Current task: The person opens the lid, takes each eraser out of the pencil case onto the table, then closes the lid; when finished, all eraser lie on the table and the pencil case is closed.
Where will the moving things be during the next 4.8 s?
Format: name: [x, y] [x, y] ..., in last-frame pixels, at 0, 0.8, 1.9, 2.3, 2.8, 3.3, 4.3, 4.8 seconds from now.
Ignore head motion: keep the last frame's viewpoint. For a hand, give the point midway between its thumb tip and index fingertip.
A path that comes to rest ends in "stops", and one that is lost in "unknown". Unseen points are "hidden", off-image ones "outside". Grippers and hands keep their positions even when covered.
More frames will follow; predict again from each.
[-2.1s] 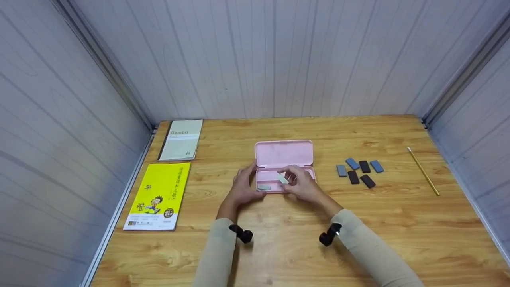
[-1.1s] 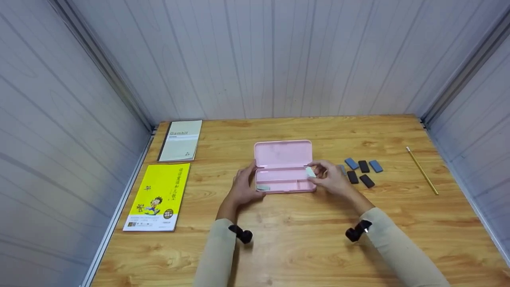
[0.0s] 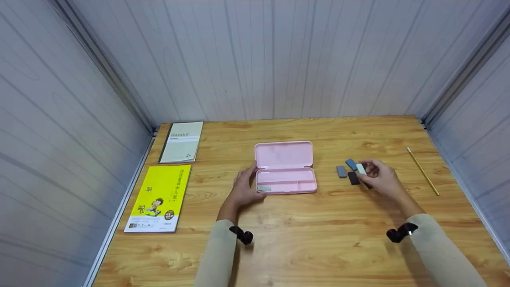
pale green eraser: [361, 169] [381, 175] [379, 180] stops
right hand: [356, 168] [375, 174] [375, 177] [366, 175] [346, 174] [321, 175] [280, 182] [268, 188]

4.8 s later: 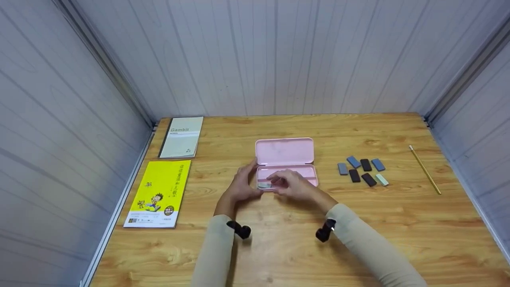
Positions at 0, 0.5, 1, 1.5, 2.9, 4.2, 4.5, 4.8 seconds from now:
pale green eraser: [265, 184] [265, 184] [265, 185] [266, 185] [272, 178] [313, 173] [325, 173] [336, 175]
right hand: [269, 185] [263, 186] [261, 186] [261, 187] [268, 178] [307, 170] [319, 171] [329, 173]

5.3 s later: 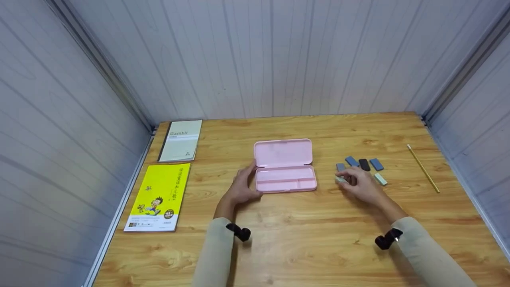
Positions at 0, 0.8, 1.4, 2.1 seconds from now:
right hand: [335, 178] [335, 177] [325, 167] [312, 150]

